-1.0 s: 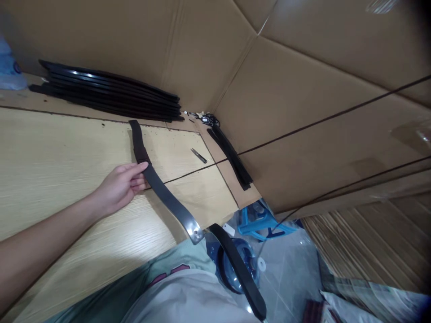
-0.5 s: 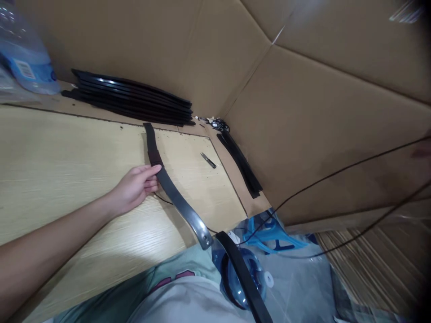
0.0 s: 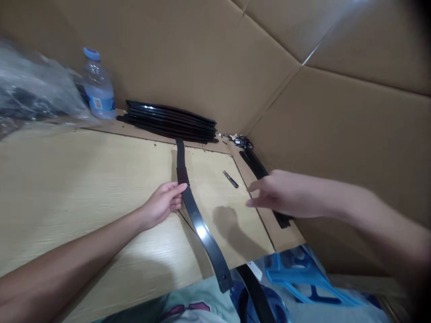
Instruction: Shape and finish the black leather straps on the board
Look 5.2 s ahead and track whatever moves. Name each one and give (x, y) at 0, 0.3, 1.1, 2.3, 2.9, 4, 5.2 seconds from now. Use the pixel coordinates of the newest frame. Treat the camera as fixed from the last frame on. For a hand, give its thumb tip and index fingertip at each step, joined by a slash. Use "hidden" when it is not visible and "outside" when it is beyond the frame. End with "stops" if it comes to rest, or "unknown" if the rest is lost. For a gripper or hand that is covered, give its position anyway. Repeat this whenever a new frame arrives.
curved black strap with brown wrapping: (187, 196) (175, 178) (178, 173) (184, 182) (180, 181) (184, 182) (184, 184)
thin dark brown cord: (191, 226) (185, 224) (177, 207) (176, 213) (174, 214) (175, 216) (176, 217)
left hand: (188, 186)/(186, 191) (177, 174)/(176, 179) (181, 177)/(176, 181) (184, 183)/(175, 189) (187, 186)/(184, 184) (186, 187)/(178, 191) (189, 189)/(187, 190)

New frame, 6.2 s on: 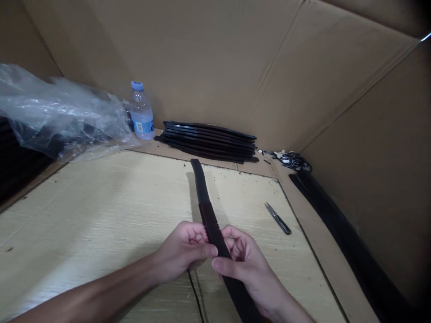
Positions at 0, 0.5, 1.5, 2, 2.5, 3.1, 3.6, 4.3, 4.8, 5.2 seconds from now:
curved black strap with brown wrapping: (215, 236) (216, 230) (216, 230) (217, 231) (217, 230) (212, 229) (213, 230) (218, 229) (217, 229) (210, 227)
right hand: (213, 264)/(217, 246) (222, 232)/(222, 246) (225, 227)/(215, 252) (225, 228)/(215, 271) (228, 228)/(209, 261) (224, 234)/(206, 255) (216, 248)/(214, 249) (219, 242)/(228, 251) (227, 231)/(228, 247) (219, 246)/(218, 236)

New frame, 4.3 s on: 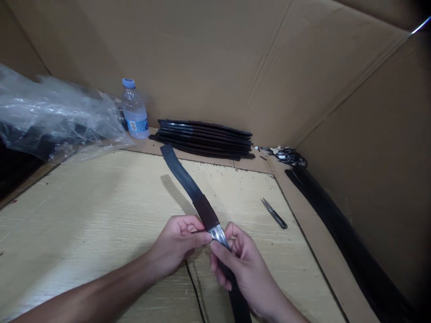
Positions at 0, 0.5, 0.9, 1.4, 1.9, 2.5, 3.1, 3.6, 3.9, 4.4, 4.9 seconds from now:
curved black strap with brown wrapping: (213, 226) (213, 225) (206, 224) (209, 225) (207, 228) (205, 229) (209, 227) (211, 227) (206, 228) (211, 230) (210, 226)
left hand: (211, 237)/(208, 237) (213, 235)/(205, 239) (210, 234)/(202, 234) (208, 231)/(198, 237) (212, 245)/(208, 237) (213, 248)/(207, 238) (212, 234)/(202, 239) (211, 234)/(204, 243) (211, 237)/(204, 239) (212, 238)/(203, 245) (213, 238)/(206, 238)
right hand: (214, 239)/(224, 247) (223, 227)/(224, 243) (215, 243)/(214, 233) (218, 234)/(221, 250) (206, 253)/(208, 252) (210, 248)/(208, 245) (217, 235)/(215, 246) (221, 231)/(217, 246) (215, 241)/(208, 238) (212, 248)/(223, 249) (219, 239)/(215, 233)

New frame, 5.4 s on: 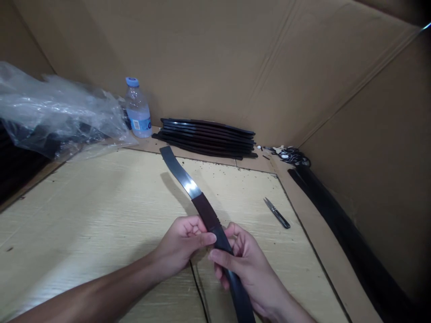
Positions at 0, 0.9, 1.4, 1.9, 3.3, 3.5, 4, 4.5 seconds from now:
curved black strap with brown wrapping: (214, 226) (216, 229) (216, 230) (215, 225) (217, 227) (219, 231) (221, 233) (221, 234)
thin dark brown cord: (197, 289) (197, 291) (198, 291) (198, 290) (197, 292) (196, 296) stops
left hand: (216, 237)/(210, 239) (219, 242)/(215, 243) (215, 237)/(211, 246) (215, 229)/(204, 237) (216, 236)/(212, 245) (220, 243)/(213, 251) (224, 245)/(216, 253) (224, 245)/(212, 254)
right hand: (213, 248)/(222, 242) (214, 253)/(226, 248) (222, 230)/(225, 252) (225, 231)/(228, 249) (220, 236)/(222, 243) (221, 231)/(219, 232) (221, 230)/(222, 243) (220, 231)/(228, 248)

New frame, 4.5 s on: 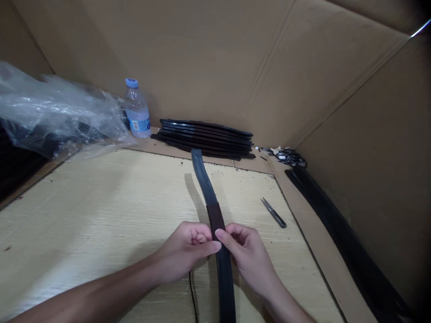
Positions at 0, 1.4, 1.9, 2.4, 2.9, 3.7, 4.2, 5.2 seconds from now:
curved black strap with brown wrapping: (219, 232) (222, 241) (223, 243) (221, 240) (221, 241) (208, 228) (214, 229) (211, 223)
thin dark brown cord: (193, 294) (191, 299) (190, 300) (192, 298) (191, 298) (193, 286) stops
left hand: (221, 243)/(209, 252) (225, 256)/(211, 260) (227, 260)/(214, 264) (223, 256)/(210, 260) (223, 254)/(208, 259) (214, 237)/(209, 237) (213, 242)/(209, 244) (207, 221)/(199, 233)
right hand: (217, 229)/(225, 246) (220, 226)/(219, 231) (222, 223)/(220, 225) (218, 225)/(221, 238) (217, 226)/(227, 245) (216, 234)/(214, 250) (210, 247)/(226, 249) (221, 233)/(225, 239)

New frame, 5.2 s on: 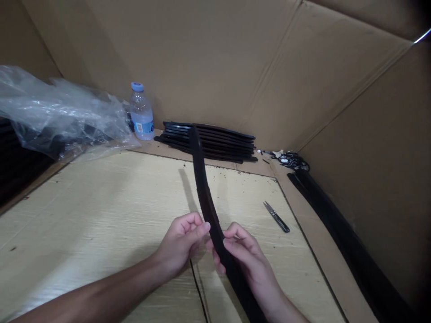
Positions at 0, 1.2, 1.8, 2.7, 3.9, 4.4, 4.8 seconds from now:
curved black strap with brown wrapping: (214, 226) (210, 229) (204, 210) (203, 210) (207, 209) (203, 213) (206, 209)
thin dark brown cord: (197, 288) (195, 291) (195, 284) (195, 285) (199, 296) (199, 302) (200, 295)
left hand: (210, 225)/(202, 236) (209, 225)/(199, 245) (200, 211)/(191, 230) (203, 213)/(195, 229) (203, 207)/(194, 219) (203, 211)/(193, 224) (200, 205)/(192, 220)
right hand: (225, 237)/(228, 243) (212, 266)/(208, 240) (214, 255)/(211, 217) (211, 253)/(208, 233) (226, 233)/(222, 232) (213, 251)/(214, 242) (227, 224)/(220, 237)

